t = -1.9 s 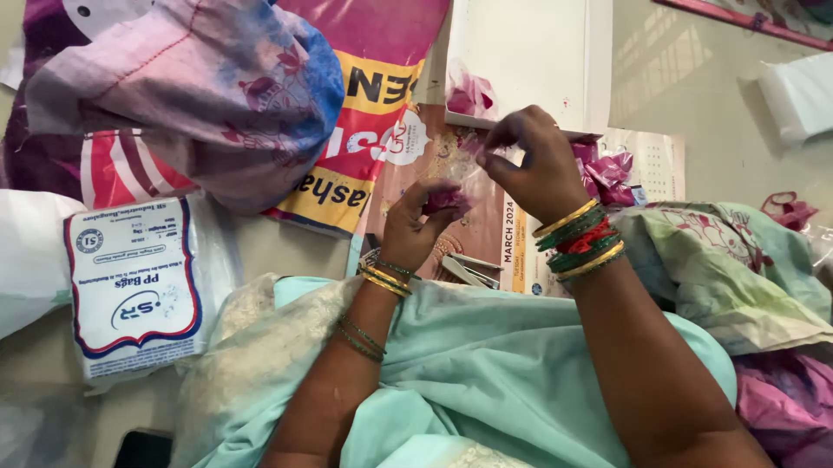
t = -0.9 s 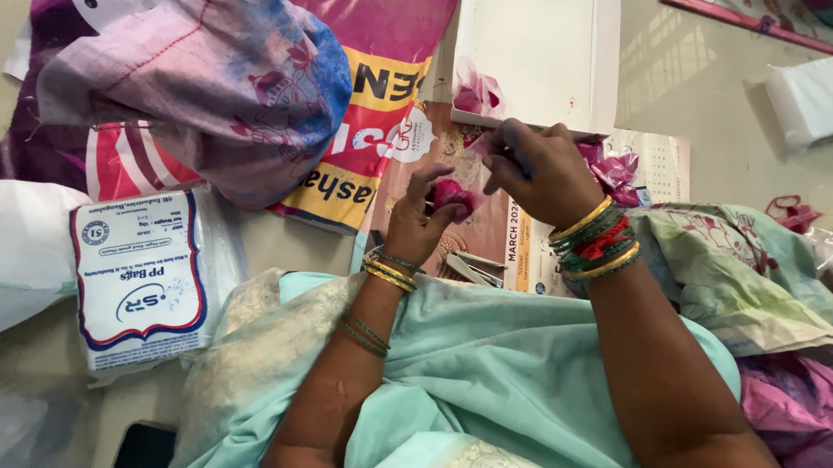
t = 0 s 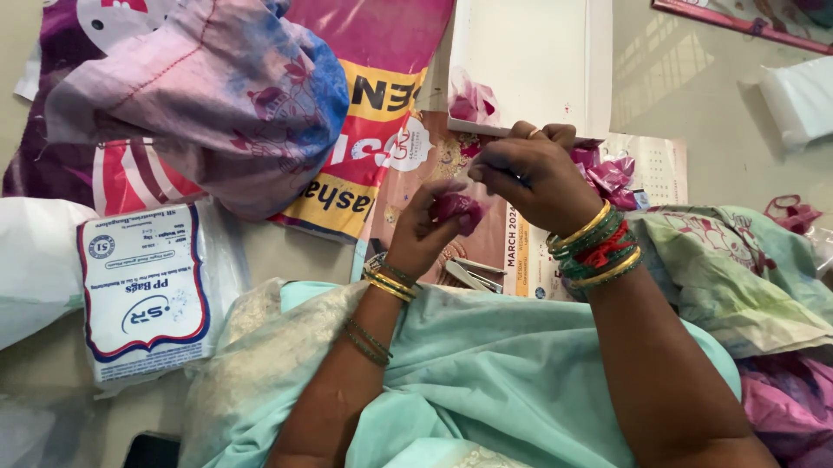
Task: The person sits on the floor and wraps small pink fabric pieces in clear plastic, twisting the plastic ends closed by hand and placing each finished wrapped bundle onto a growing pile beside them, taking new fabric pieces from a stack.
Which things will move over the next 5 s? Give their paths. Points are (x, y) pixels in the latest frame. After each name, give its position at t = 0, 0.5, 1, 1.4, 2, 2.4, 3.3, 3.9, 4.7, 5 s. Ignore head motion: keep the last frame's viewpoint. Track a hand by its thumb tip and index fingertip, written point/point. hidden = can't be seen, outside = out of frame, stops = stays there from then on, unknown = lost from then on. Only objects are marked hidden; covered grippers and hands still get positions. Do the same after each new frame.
clear packet with pink contents: (458, 207) (444, 184) (447, 181) (449, 184) (451, 200) (445, 211) (441, 230) (446, 235) (444, 238) (439, 234)
left hand: (466, 220)/(459, 187) (447, 199)/(417, 158) (458, 206)/(426, 158) (456, 206)/(435, 176) (442, 198)/(438, 189) (436, 195)/(424, 174) (435, 191)/(434, 199) (437, 197)/(436, 193) (435, 196)/(436, 196) (430, 196)/(433, 193)
right hand: (477, 180)/(481, 178) (492, 182)/(493, 171) (471, 200)/(474, 175) (454, 205)/(458, 181) (460, 195)/(463, 189) (454, 201)/(460, 192) (448, 192)/(452, 191) (449, 194)/(448, 183) (455, 202)/(452, 199) (456, 196)/(451, 176)

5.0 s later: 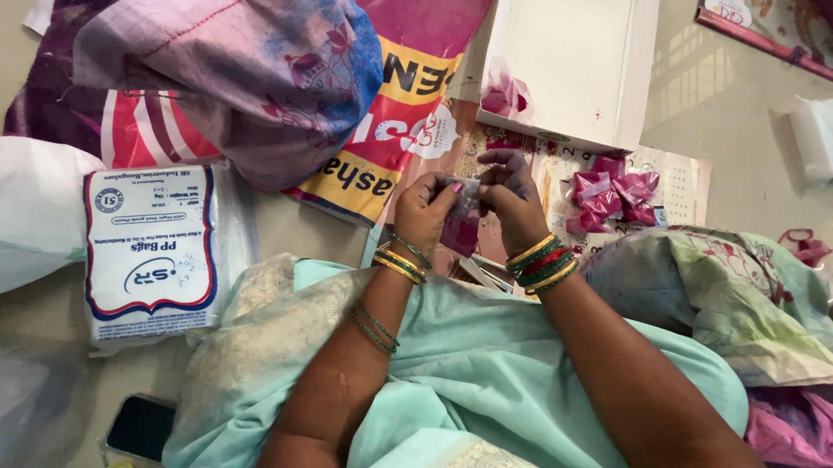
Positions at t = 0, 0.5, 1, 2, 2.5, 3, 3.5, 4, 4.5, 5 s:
clear packet with pink contents: (461, 226) (461, 222) (466, 220) (465, 208) (461, 207) (459, 206) (477, 184) (464, 193) (468, 225) (472, 201)
left hand: (455, 187)/(458, 184) (454, 189)/(456, 180) (454, 186)/(458, 189) (456, 183)/(456, 174) (452, 177)/(456, 183) (458, 182)/(455, 185) (436, 169)/(429, 166) (438, 176)/(428, 166) (430, 178)/(426, 167) (473, 190)/(477, 182)
right hand: (485, 190)/(483, 168) (477, 192)/(476, 181) (477, 192)/(474, 187) (480, 187)/(476, 176) (476, 192)/(467, 182) (468, 191)/(466, 172) (472, 189)/(480, 185) (482, 201)/(478, 196) (463, 220)/(468, 216) (480, 181)/(478, 173)

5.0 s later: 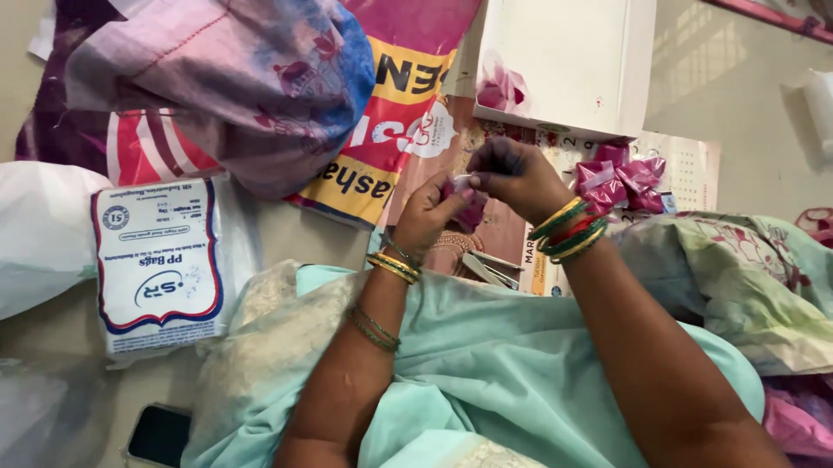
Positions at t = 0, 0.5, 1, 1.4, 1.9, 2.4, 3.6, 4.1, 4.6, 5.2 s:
clear packet with pink contents: (466, 203) (460, 200) (456, 200) (453, 202) (456, 197) (461, 198) (467, 215) (450, 214) (479, 231) (485, 222)
metal stapler: (491, 269) (491, 269) (491, 269) (491, 269) (491, 269) (491, 269) (491, 269) (471, 266) (527, 187) (510, 193)
left hand: (466, 191)/(471, 183) (450, 180)/(461, 181) (450, 182)/(460, 182) (435, 174)/(459, 183) (450, 177)/(458, 180) (457, 180)/(451, 175) (461, 191)/(463, 195) (442, 193)/(442, 198) (475, 213)/(471, 207) (479, 211)/(475, 204)
right hand: (473, 183)/(470, 175) (477, 189)/(463, 171) (465, 191)/(465, 181) (471, 195)/(462, 187) (474, 171)/(470, 167) (470, 186)/(469, 180) (472, 193)/(474, 190) (460, 264)/(476, 244) (550, 166)/(539, 155) (556, 134)/(524, 149)

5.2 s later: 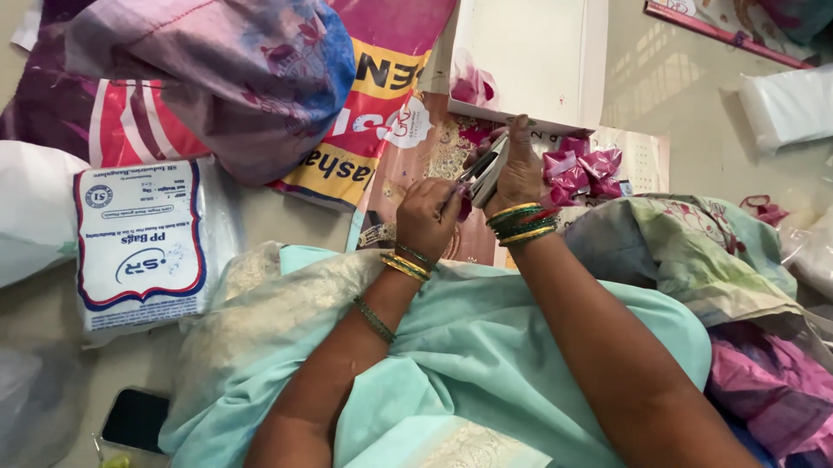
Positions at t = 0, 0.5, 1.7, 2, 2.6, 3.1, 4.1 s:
clear packet with pink contents: (463, 203) (462, 200) (463, 207) (456, 208) (459, 216) (456, 201) (438, 193)
metal stapler: (487, 169) (483, 170) (482, 179) (477, 180) (474, 189) (490, 169) (472, 244)
left hand: (458, 192)/(454, 186) (455, 196)/(453, 182) (470, 206)/(465, 185) (470, 215)/(461, 187) (469, 220)/(458, 207) (469, 212)/(459, 186) (422, 180)/(419, 181)
right hand: (526, 119)/(498, 136) (525, 119)/(501, 141) (539, 122)/(512, 153) (526, 125)/(503, 157) (513, 133)/(496, 165) (540, 129)/(509, 152) (461, 207)/(468, 203)

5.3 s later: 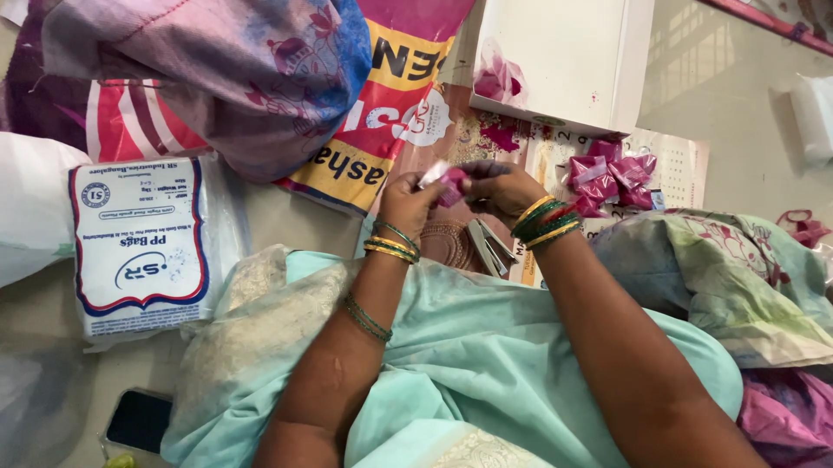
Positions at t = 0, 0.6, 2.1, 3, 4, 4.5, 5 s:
clear packet with pink contents: (448, 185) (442, 178) (452, 170) (464, 163) (459, 180) (503, 177) (607, 160)
left hand: (442, 183)/(440, 179) (429, 183)/(425, 182) (457, 181)/(451, 179) (440, 166)/(451, 163) (460, 188)/(457, 168) (472, 199)/(479, 177) (464, 192)/(464, 161)
right hand: (466, 183)/(459, 174) (464, 181)/(462, 181) (465, 181)/(473, 169) (454, 169)/(455, 166) (476, 158)/(476, 162) (501, 155)/(494, 163) (621, 149)/(636, 159)

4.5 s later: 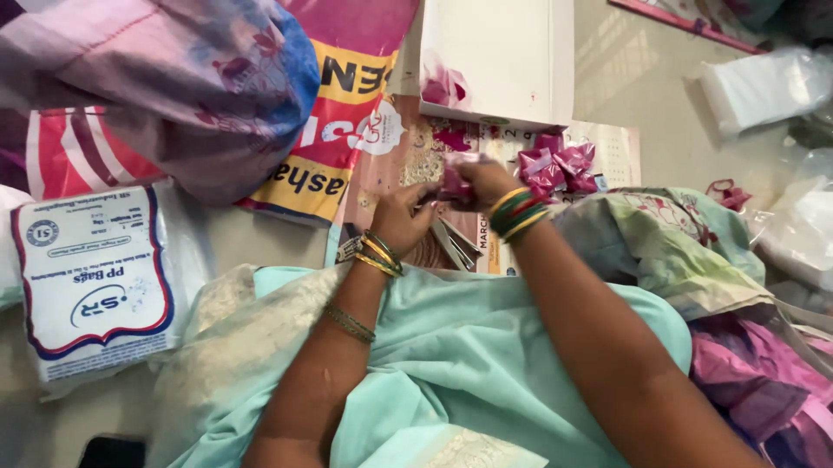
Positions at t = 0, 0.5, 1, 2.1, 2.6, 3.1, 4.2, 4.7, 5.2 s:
clear packet with pink contents: (458, 181) (555, 156) (562, 148) stops
clear packet with pink contents: (448, 86) (448, 86) (448, 86) (458, 223) (422, 209) (419, 187) (426, 193) (440, 174) (451, 157)
left hand: (433, 205)/(437, 183) (425, 199)/(421, 169) (415, 191)/(410, 199) (446, 224)/(464, 210) (422, 198)/(425, 192) (400, 180)/(409, 175) (421, 191)/(430, 169) (425, 184)/(415, 164) (425, 185)/(420, 176)
right hand: (457, 161)/(452, 169) (568, 145)/(584, 153) (505, 120)/(505, 106) (495, 199)/(473, 194) (461, 213)/(439, 194) (437, 200)/(440, 200) (441, 171)/(437, 170) (456, 162)/(462, 155) (463, 133)/(466, 133)

